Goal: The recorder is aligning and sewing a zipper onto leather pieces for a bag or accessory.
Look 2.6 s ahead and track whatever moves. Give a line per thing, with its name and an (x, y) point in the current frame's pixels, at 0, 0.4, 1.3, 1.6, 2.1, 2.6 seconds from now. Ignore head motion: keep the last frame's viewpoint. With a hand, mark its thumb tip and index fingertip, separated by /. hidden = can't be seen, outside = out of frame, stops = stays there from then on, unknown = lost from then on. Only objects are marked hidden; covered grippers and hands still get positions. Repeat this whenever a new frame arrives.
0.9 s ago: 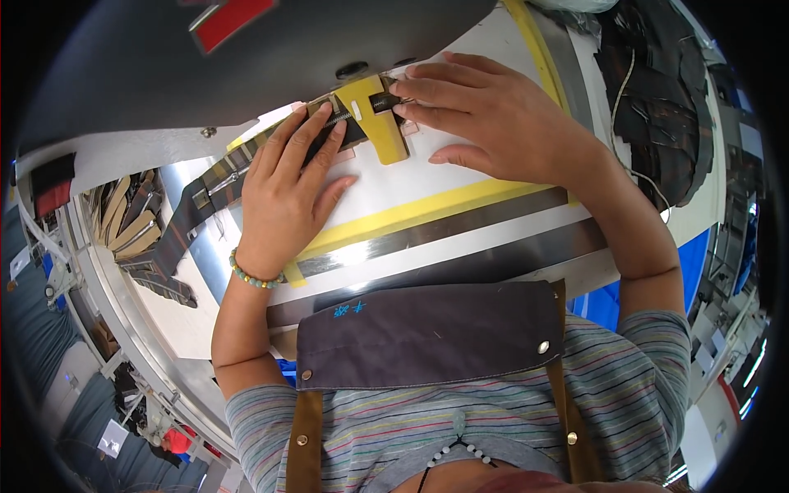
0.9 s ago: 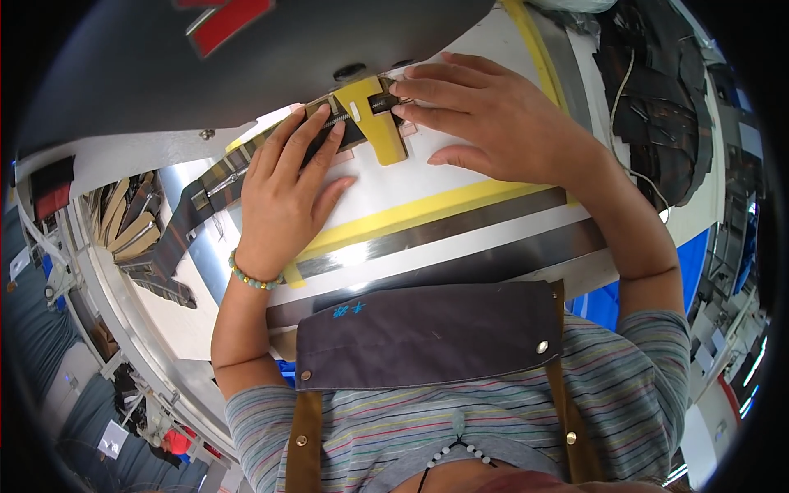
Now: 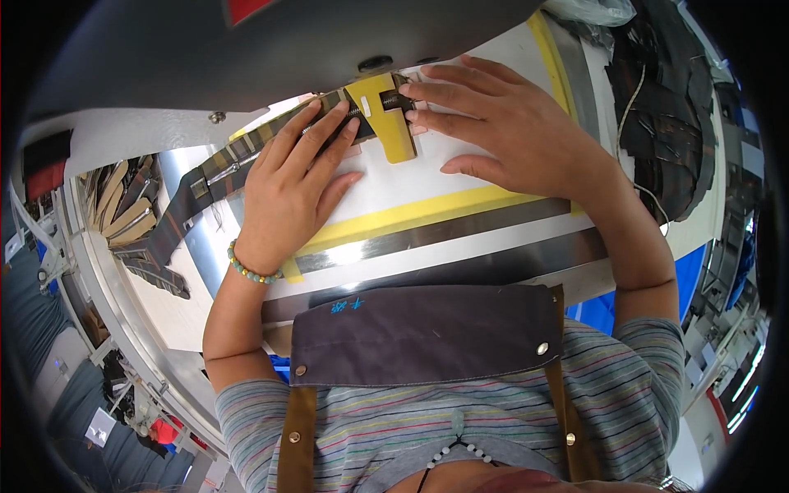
right hand: (452, 167)/(425, 120) (449, 149)/(414, 97) (450, 151)/(423, 115) (452, 152)/(417, 112) (454, 152)/(419, 110) (454, 125)/(429, 75)

